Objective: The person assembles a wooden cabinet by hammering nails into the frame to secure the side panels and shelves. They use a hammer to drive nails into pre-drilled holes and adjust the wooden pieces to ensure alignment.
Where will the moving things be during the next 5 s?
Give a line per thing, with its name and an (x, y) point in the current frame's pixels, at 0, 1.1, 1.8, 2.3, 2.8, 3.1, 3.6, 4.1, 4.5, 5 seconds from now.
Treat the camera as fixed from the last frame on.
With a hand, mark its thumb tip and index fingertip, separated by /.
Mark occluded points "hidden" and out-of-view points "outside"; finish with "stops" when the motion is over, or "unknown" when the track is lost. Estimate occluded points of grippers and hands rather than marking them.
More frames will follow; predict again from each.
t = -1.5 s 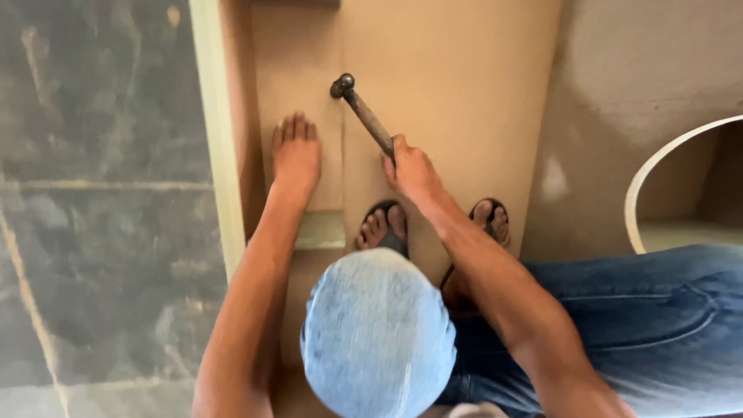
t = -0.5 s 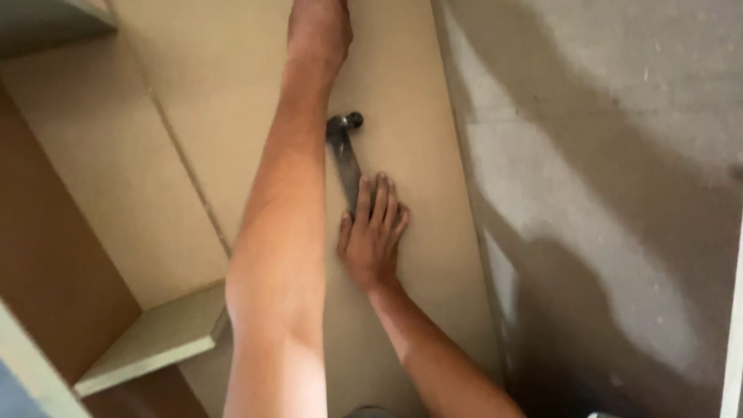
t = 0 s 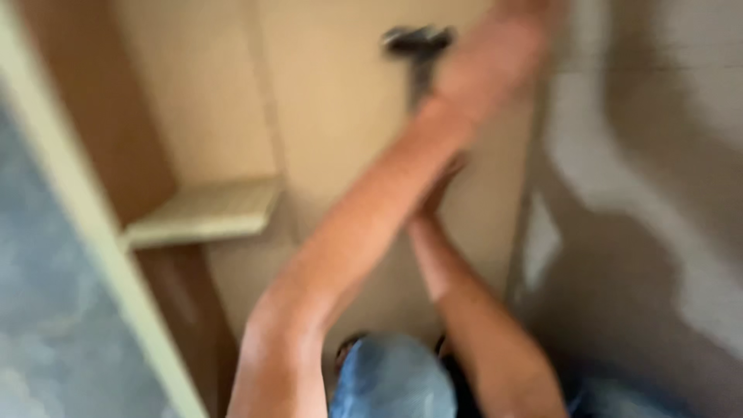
ball-peen hammer with wooden handle: (420, 99) (310, 316) (288, 316) (254, 339) outside (123, 415) outside (156, 407) (151, 407) (159, 385)
left hand: (538, 46)/(554, 15) (221, 194)/(212, 186) (211, 194)/(202, 185) (219, 187)/(207, 185) (218, 189)/(208, 186) (221, 188)/(206, 186) (240, 200)/(218, 196) (272, 247)/(250, 223) stops
right hand: (383, 160)/(419, 125) (362, 235)/(359, 215) (351, 261)/(348, 243) (339, 262)/(336, 243) (291, 250)/(257, 233) (284, 246)/(242, 235) (295, 252)/(254, 240) (285, 247)/(245, 234) (284, 248)/(247, 236) (282, 238)/(241, 226)

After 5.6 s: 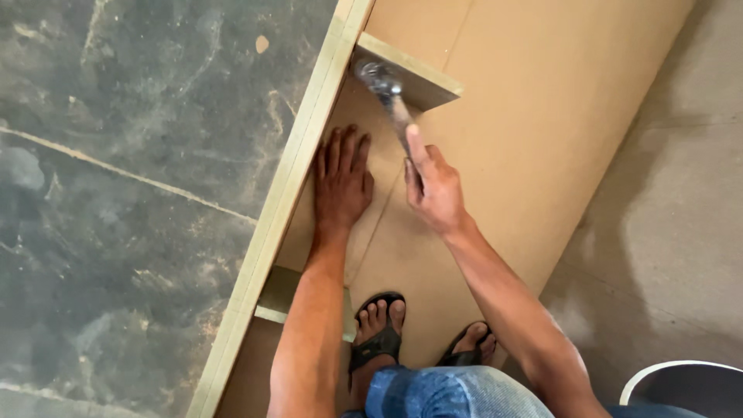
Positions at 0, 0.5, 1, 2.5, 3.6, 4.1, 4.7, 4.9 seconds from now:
ball-peen hammer with wooden handle: (407, 135) (401, 136) (393, 139) (391, 139) (400, 140) (387, 136) (475, 202) (504, 166)
left hand: (366, 173)/(365, 138) (367, 173)/(367, 138) (368, 174)/(366, 136) (368, 171)/(368, 136) (368, 174)/(368, 136) (367, 172)/(367, 136) (364, 173)/(368, 138) (376, 174)/(382, 147)
right hand: (407, 162)/(411, 126) (408, 163)/(402, 123) (406, 161)/(399, 123) (397, 159)/(395, 115) (400, 163)/(404, 126) (393, 158)/(393, 113) (463, 210)/(480, 207) (492, 162)/(517, 156)

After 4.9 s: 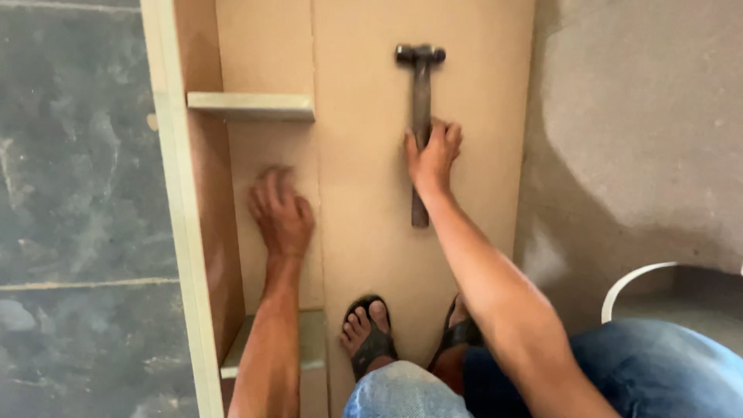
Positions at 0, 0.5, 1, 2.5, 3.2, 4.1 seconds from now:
ball-peen hammer with wooden handle: (421, 134) (425, 48) (425, 48) outside outside outside
left hand: (296, 197)/(289, 170) outside outside outside outside outside
right hand: (408, 136)/(429, 119) (413, 43)/(443, 19) (416, 31)/(447, 4) outside outside outside

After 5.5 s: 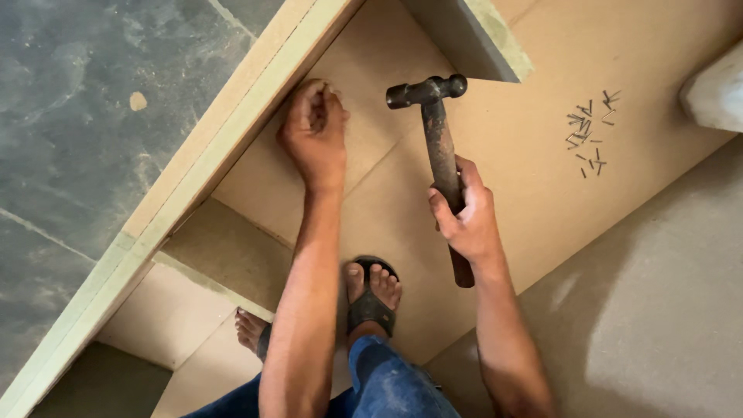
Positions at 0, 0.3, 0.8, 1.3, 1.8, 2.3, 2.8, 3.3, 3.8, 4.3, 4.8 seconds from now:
ball-peen hammer with wooden handle: (445, 172) (445, 173) (444, 163) (415, 133) (408, 126) (395, 128) (409, 158) (396, 143) (397, 131) (385, 129) (419, 125)
small metal nail: (329, 88) (325, 64) (324, 56) (328, 56) (331, 52) (330, 56) hidden hidden hidden hidden hidden
left hand: (332, 93)/(328, 85) (325, 73)/(321, 58) (326, 67)/(319, 54) (327, 69)/(323, 59) (328, 66)/(323, 57) (329, 66)/(321, 56) (346, 109)/(339, 77) (314, 151)/(328, 116) (335, 124)/(317, 68) (326, 106)/(324, 57) (349, 127)/(356, 104)
right hand: (430, 191)/(442, 160) (433, 193)/(443, 162) (439, 186)/(446, 150) (419, 161)/(421, 101) (412, 157)/(405, 98) (406, 156)/(393, 96) (406, 174)/(419, 114) (400, 183)/(415, 168) (403, 173)/(417, 158) (394, 167)/(411, 152) (425, 153)/(436, 139)

